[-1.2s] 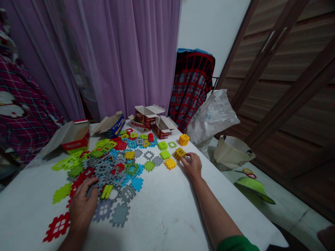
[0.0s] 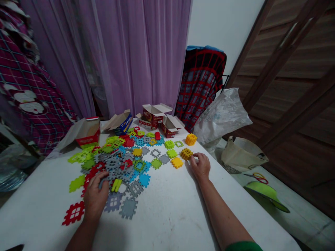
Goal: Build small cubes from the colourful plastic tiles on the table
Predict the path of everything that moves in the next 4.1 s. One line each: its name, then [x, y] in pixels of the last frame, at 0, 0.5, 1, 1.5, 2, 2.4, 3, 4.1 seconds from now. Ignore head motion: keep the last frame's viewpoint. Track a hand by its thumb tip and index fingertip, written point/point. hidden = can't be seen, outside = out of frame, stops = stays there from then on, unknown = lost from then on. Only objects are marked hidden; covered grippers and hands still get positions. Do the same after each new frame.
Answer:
green open-frame tile: [139, 166] [139, 166] [139, 167] [148, 159] [148, 158] [150, 162] [153, 166] [151, 162]
right hand: [192, 156]/[192, 156] [160, 165]/[158, 164] [141, 171]/[143, 166] [158, 163]/[158, 165] [152, 164]/[150, 161] [156, 164]/[154, 166] [155, 172]/[159, 167] [150, 168]/[154, 165]

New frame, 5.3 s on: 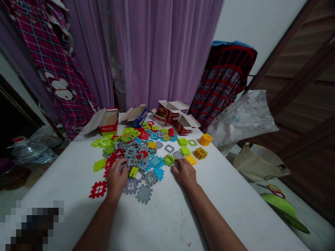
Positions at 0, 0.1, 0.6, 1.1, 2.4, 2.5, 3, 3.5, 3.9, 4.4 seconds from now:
green open-frame tile: [169, 160] [169, 160] [169, 159] [212, 162] [212, 159] stops
green open-frame tile: hidden hidden hidden hidden hidden hidden hidden hidden [135, 134] [156, 157]
left hand: [124, 165]/[128, 161] [124, 165]/[128, 161] [124, 165]/[127, 160] [124, 165]/[127, 160] [122, 166]/[126, 160] [122, 166]/[126, 160] [121, 167]/[125, 161] [115, 168]/[119, 162] [117, 168]/[120, 163] [118, 166]/[121, 160]
right hand: [174, 166]/[175, 161] [173, 166]/[175, 161] [171, 166]/[175, 163] [213, 167]/[217, 167] [174, 164]/[171, 164] [167, 163]/[164, 162] [144, 157]/[143, 154] [141, 138]/[135, 132] [140, 136]/[137, 136] [171, 152]/[169, 151]

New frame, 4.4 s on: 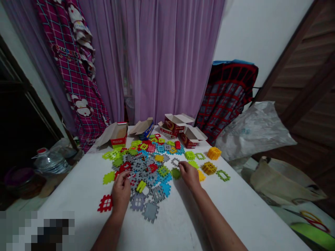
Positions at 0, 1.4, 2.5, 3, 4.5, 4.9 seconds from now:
green open-frame tile: [163, 171] [169, 174] [172, 170] [172, 170] [224, 174] [224, 174]
right hand: [178, 166]/[176, 165] [170, 180]/[174, 173] [173, 175]/[178, 175] [173, 175]/[178, 173] [225, 180]/[230, 180] [225, 180]/[229, 180]

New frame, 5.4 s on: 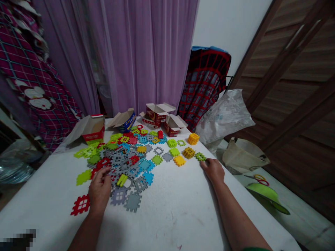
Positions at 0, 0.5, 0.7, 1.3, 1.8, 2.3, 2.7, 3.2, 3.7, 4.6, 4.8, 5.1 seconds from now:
green open-frame tile: hidden hidden hidden hidden hidden hidden hidden hidden [99, 148] [146, 167] stops
left hand: [107, 175]/[110, 168] [107, 176]/[110, 169] [106, 176]/[110, 169] [104, 177]/[108, 169] [103, 177]/[107, 169] [80, 170]/[82, 165] [88, 158]/[92, 152] [98, 154]/[98, 151] [98, 149]/[99, 147] [123, 172]/[124, 170] [110, 172]/[112, 168] [108, 172]/[111, 168]
right hand: [201, 161]/[205, 161] [201, 162]/[206, 161] [202, 161]/[206, 161] [189, 164]/[188, 163] [165, 171]/[164, 169] [164, 167]/[163, 165] [164, 167]/[163, 165] [164, 167]/[163, 165] [164, 167]/[163, 165] [160, 169]/[159, 168] [155, 171]/[155, 167] [154, 171]/[152, 167]

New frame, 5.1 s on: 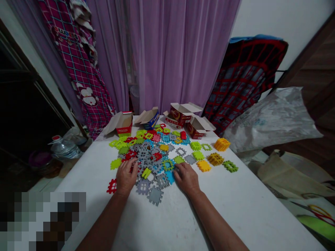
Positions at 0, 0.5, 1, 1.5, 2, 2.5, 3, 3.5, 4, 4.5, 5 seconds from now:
green open-frame tile: [168, 165] [170, 163] [179, 164] [178, 164] [206, 175] [232, 164] stops
left hand: [136, 163]/[137, 160] [136, 163]/[138, 160] [136, 163]/[138, 160] [136, 163]/[138, 160] [136, 164]/[138, 160] [136, 163]/[136, 160] [135, 163]/[136, 159] [135, 162]/[136, 159] [135, 162]/[136, 159] [134, 163]/[136, 159] [128, 159]/[132, 156]
right hand: [176, 170]/[174, 166] [176, 168]/[175, 168] [184, 171]/[187, 171] [179, 171]/[184, 171] [209, 181]/[213, 179] [235, 170]/[238, 170] [234, 170]/[237, 169] [232, 170]/[236, 169] [234, 169]/[238, 170] [229, 171]/[227, 169] [182, 166]/[180, 164]

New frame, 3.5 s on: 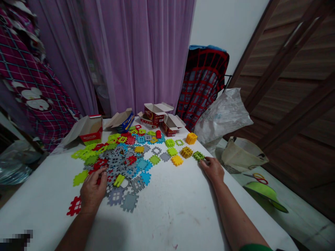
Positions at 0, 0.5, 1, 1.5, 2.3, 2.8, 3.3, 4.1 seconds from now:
lime green window tile: hidden hidden hidden hidden hidden hidden [122, 158] [137, 155]
left hand: [105, 173]/[106, 169] [105, 173]/[106, 169] [103, 173]/[106, 169] [96, 170]/[101, 165] [110, 144]/[112, 143] [123, 143]/[122, 141] [125, 165]/[129, 156] [118, 171]/[120, 173]
right hand: [200, 160]/[203, 159] [202, 159]/[204, 159] [197, 162]/[196, 160] [157, 166]/[156, 164] [155, 167]/[155, 164] [156, 166]/[156, 164] stops

